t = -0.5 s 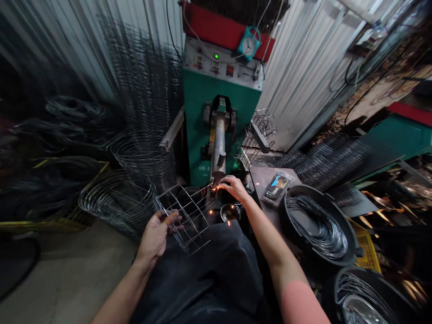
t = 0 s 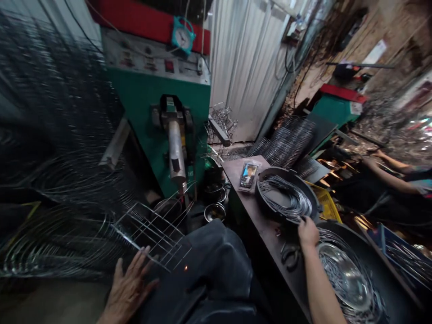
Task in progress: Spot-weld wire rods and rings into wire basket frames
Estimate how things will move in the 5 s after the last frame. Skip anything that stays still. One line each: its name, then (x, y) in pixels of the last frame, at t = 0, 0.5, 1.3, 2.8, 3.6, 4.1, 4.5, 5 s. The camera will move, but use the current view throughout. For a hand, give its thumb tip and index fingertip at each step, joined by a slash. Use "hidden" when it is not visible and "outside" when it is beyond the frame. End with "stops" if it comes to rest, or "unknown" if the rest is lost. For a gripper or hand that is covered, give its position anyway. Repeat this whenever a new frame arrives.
wire basket frame: (153, 234) (152, 233) (153, 274) (159, 276) (162, 260) (159, 242) (157, 234) (158, 232)
left hand: (153, 278)/(158, 258) (158, 267)/(171, 256) outside (121, 280)/(126, 265) (153, 271)/(153, 267) (153, 255)/(152, 253) (153, 241)/(151, 242) (150, 234)/(148, 238)

